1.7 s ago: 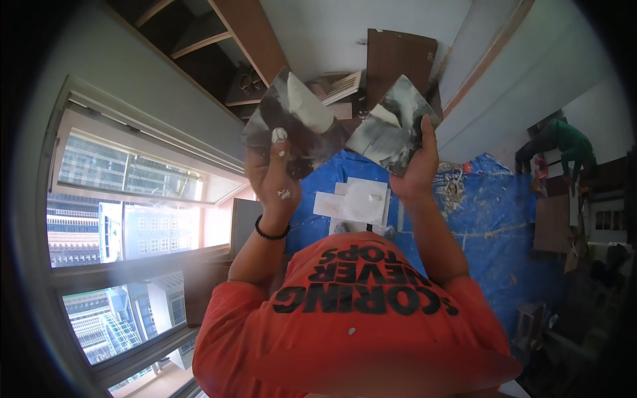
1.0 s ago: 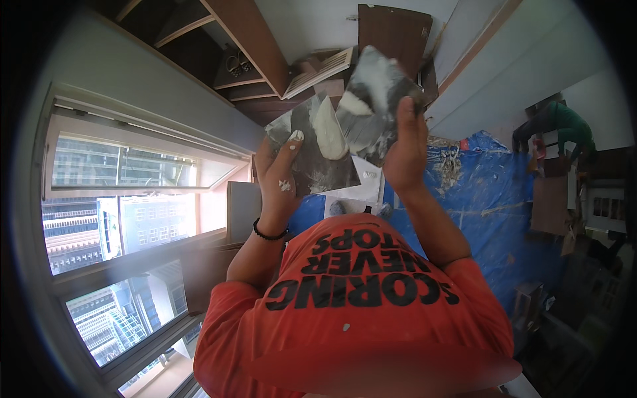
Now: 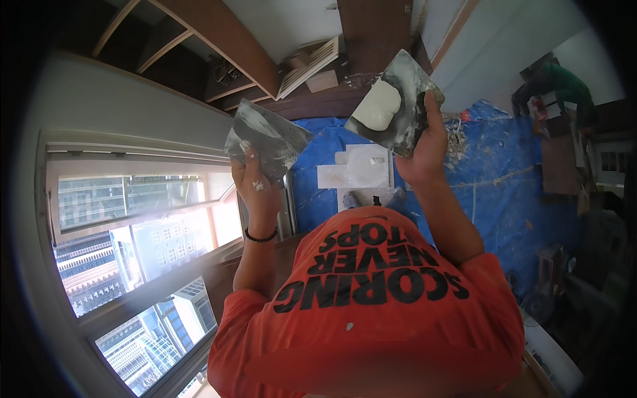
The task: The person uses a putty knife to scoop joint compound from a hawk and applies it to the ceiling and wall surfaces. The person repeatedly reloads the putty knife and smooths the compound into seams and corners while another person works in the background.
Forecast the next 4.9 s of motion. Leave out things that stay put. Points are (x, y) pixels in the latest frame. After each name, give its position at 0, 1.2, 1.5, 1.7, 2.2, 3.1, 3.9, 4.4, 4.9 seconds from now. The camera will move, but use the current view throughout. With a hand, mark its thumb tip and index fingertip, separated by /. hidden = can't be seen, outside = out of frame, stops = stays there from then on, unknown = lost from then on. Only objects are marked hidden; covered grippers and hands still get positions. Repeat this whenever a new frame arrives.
right hand: (431, 95)/(406, 81) (421, 82)/(412, 79) (394, 67)/(384, 69) (381, 59)/(372, 63) (359, 64)/(352, 70) (396, 71)/(386, 76) (448, 95)/(434, 96) (436, 97)/(421, 100) (346, 51)/(336, 62)

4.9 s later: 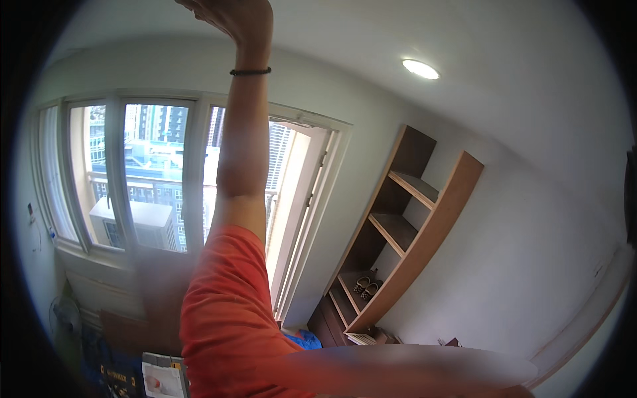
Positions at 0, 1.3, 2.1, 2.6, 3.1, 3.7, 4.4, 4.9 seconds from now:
flat metal putty blade: hidden hidden (469, 132) hidden hidden (483, 108) hidden hidden
left hand: outside (439, 47)/(431, 19) (466, 144)/(473, 122) outside outside (476, 99)/(480, 83) outside outside
right hand: (420, 362)/(408, 362) outside/(416, 397) outside (425, 372)/(411, 374) (422, 392)/(410, 390) outside (423, 389)/(409, 392) (418, 373)/(404, 377)

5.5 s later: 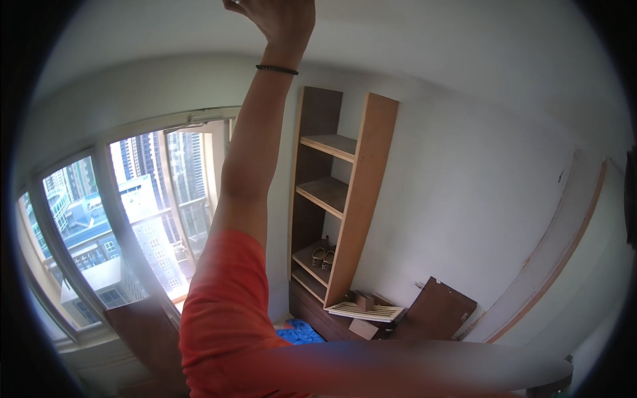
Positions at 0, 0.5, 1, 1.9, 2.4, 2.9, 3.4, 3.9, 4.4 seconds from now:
flat metal putty blade: hidden (392, 35) (404, 230) (317, 334) (350, 360) (407, 393) (311, 370) (317, 395) outside
flat metal putty blade: hidden hidden (392, 363) (400, 345) (407, 355) (426, 370) outside outside outside
left hand: outside (380, 35)/(381, 14) (393, 247)/(407, 225) (308, 341)/(314, 331) (338, 362)/(344, 354) outside (305, 382)/(311, 376) (313, 395)/outside outside
right hand: (427, 366)/(415, 370) (424, 390)/(411, 392) (415, 365)/(404, 357) (429, 346)/(415, 331) (433, 358)/(421, 346) (436, 377)/(419, 370) outside outside outside

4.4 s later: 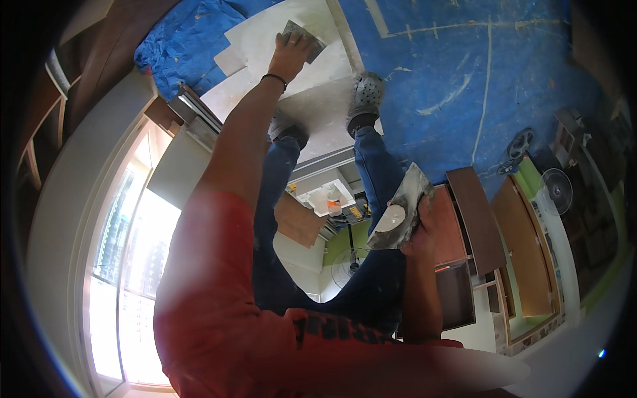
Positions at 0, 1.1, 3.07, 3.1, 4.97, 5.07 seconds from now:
flat metal putty blade: (304, 42) (277, 78) hidden hidden hidden hidden
left hand: (298, 54)/(314, 41) (262, 94)/(278, 75) unknown

